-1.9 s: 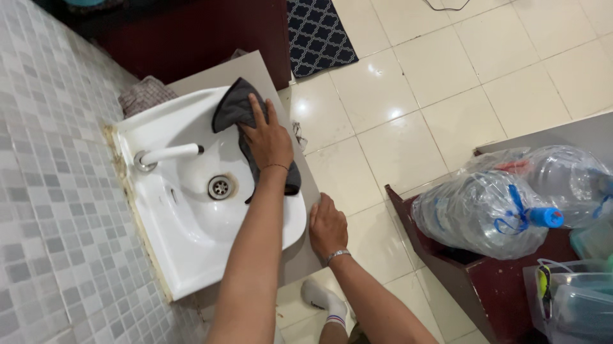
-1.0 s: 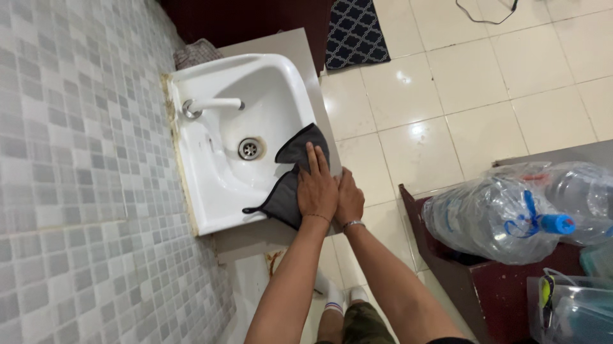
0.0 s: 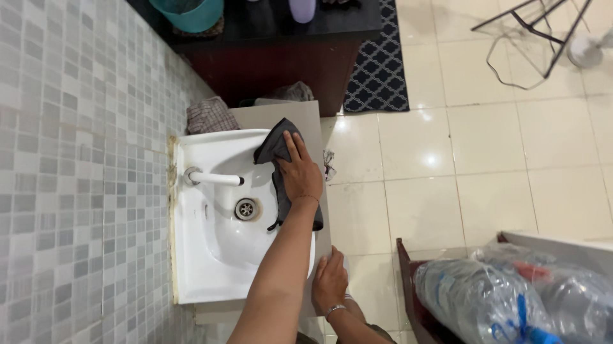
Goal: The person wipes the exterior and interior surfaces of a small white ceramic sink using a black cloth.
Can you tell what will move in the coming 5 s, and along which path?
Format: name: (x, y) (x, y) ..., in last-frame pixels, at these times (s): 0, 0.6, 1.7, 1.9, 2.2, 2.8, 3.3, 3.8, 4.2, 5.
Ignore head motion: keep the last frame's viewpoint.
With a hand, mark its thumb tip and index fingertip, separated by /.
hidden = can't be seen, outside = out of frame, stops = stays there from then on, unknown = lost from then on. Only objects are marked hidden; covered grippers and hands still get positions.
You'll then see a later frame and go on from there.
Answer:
black cleaning cloth: (285, 170) (292, 224) (212, 257) (207, 246) (237, 252) (287, 228) (276, 177) (291, 195) (304, 220) (300, 133)
left hand: (307, 162)/(293, 133) (317, 226)/(313, 199) (198, 343)/(186, 318) outside/(183, 324) (219, 326)/(215, 304) (223, 265)/(223, 252) (251, 280)/(248, 268) (277, 304)/(271, 295) (315, 276)/(309, 267) (325, 215)/(317, 210)
right hand: (324, 256)/(332, 246) (344, 246)/(347, 237) (205, 258)/(214, 229) (206, 247)/(215, 219) (248, 250)/(251, 237) (272, 239)/(279, 229) (257, 190)/(251, 165) (280, 211)/(269, 202) (313, 238)/(298, 230) (300, 140)/(270, 131)

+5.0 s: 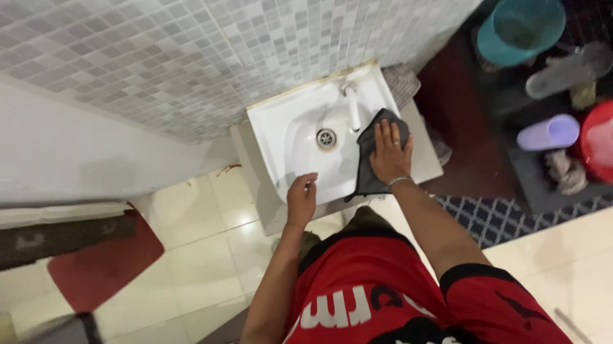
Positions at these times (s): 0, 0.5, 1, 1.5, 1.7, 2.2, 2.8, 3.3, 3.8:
black cleaning cloth: (380, 153) (393, 121) (384, 202) (366, 213) (345, 212) (312, 197) (261, 119) (266, 129) (259, 143)
left hand: (311, 180)/(315, 173) (316, 247)/(315, 238) (316, 301)/(315, 291) (296, 333)/(294, 321) (287, 311)/(285, 300) (261, 244)/(259, 234) (206, 203)/(205, 193) (149, 162)/(152, 152) (171, 144)/(176, 137)
right hand: (373, 154)/(379, 126) (381, 123)/(383, 92) (384, 209)/(387, 192) (366, 227)/(360, 208) (349, 226)/(339, 209) (307, 198)/(295, 176) (256, 103)/(257, 78) (271, 124)/(271, 93) (264, 141)/(265, 114)

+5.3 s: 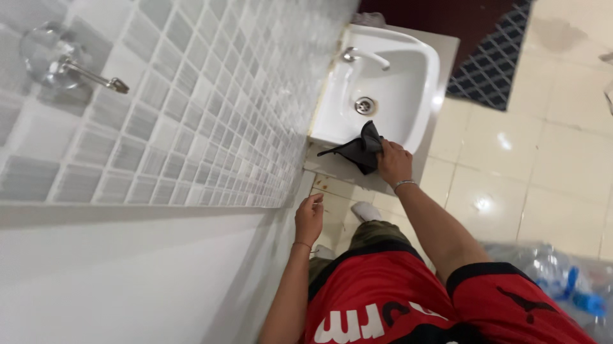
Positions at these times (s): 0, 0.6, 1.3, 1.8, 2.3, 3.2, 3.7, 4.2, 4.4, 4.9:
black cleaning cloth: (362, 150) (351, 157) (338, 102) (342, 135) (387, 170) (416, 107) (418, 77) (403, 139) (394, 151) (353, 151)
left hand: (319, 204)/(321, 195) (326, 184)/(329, 177) (328, 175)/(327, 167) (348, 183)/(349, 178) (351, 208)/(355, 202) (387, 153)/(392, 151) (403, 151)/(404, 147) (394, 193)/(395, 186) (366, 221)/(366, 215) (343, 202)/(342, 193)
right hand: (379, 154)/(382, 144) (354, 162)/(352, 141) (332, 90)/(358, 79) (350, 141)/(350, 120) (386, 172)/(392, 157) (409, 110)/(426, 75) (414, 78)/(430, 48) (399, 149)/(400, 133) (391, 163)/(390, 145) (347, 155)/(345, 134)

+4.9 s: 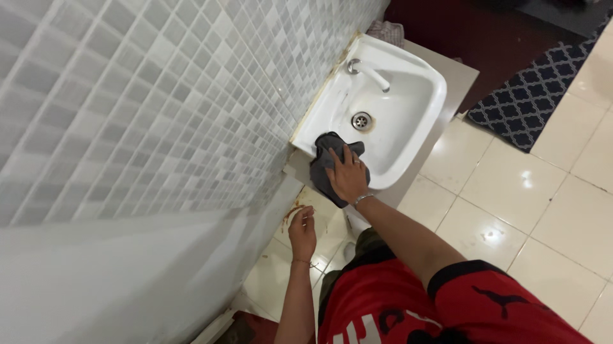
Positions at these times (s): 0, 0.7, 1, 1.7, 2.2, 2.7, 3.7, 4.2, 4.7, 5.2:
black cleaning cloth: (335, 167) (330, 116) (322, 134) (368, 193) (382, 189) (416, 156) (426, 140) (394, 168) (379, 173) (405, 158)
left hand: (310, 216)/(312, 207) (318, 178)/(321, 170) (315, 184)/(318, 176) (318, 202)/(325, 197) (353, 200)/(359, 195) (414, 175)/(411, 145) (423, 163)/(420, 128) (370, 201)/(378, 175) (388, 188)/(390, 161) (431, 148)/(422, 116)
right hand: (328, 170)/(332, 148) (332, 99)/(358, 87) (319, 139)/(323, 112) (355, 208)/(367, 189) (372, 186)/(398, 166) (435, 162)/(452, 148) (438, 227)/(450, 217) (396, 207)/(406, 195) (405, 216)/(416, 204) (445, 223)/(456, 212)

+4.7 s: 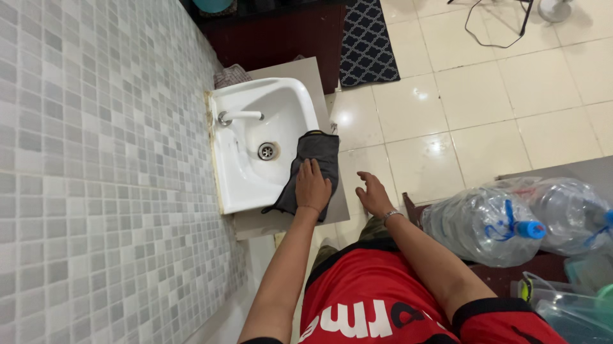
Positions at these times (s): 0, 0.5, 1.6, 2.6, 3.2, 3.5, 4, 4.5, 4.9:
black cleaning cloth: (312, 174) (323, 146) (336, 96) (291, 64) (303, 62) (337, 60) (367, 70) (378, 117) (358, 153)
checkered rag: (231, 76) (231, 76) (231, 76) (231, 76) (270, 57) (297, 54) (318, 55) (289, 52) (289, 52)
left hand: (328, 179)/(312, 158) (336, 124)/(310, 107) (349, 89)/(338, 67) (280, 50)/(259, 59) (296, 45)/(278, 52) (339, 43)/(320, 41) (400, 90)/(380, 93) (406, 142)/(386, 151) (405, 181)/(391, 201)
right hand: (358, 188)/(359, 173) (391, 168)/(392, 154) (408, 119)/(403, 109) (379, 49)/(371, 43) (371, 19)/(361, 19) (378, 7)/(369, 9) (396, 32)/(381, 36) (390, 92)/(370, 100) (381, 146)/(354, 148)

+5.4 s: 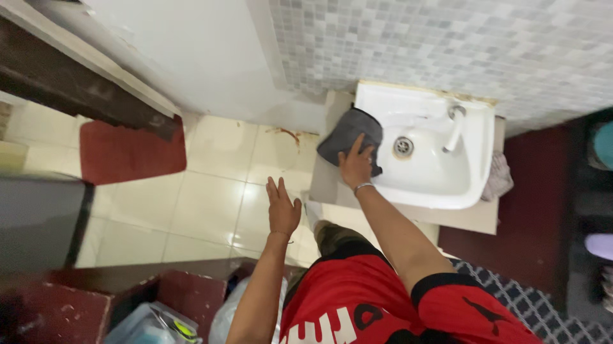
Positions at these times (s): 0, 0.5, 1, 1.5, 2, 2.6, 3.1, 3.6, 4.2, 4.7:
black cleaning cloth: (351, 140) (374, 109) (357, 101) (346, 137) (351, 102) (380, 85) (392, 90) (345, 101) (331, 138) (367, 157)
left hand: (297, 200)/(280, 178) (287, 146)/(272, 125) (276, 124)/(269, 100) (268, 107)/(273, 84) (280, 83)/(290, 66) (318, 77)/(326, 77) (315, 84)/(322, 86) (286, 81)/(297, 87) (283, 82)/(293, 89) (351, 84)/(358, 89)
right hand: (340, 154)/(364, 135) (354, 113)/(391, 95) (344, 114)/(364, 93) (334, 149)/(349, 132) (338, 104)/(361, 99) (376, 81)/(404, 85) (390, 87)/(416, 86) (337, 106)/(352, 93) (323, 133)/(340, 141) (367, 148)/(388, 166)

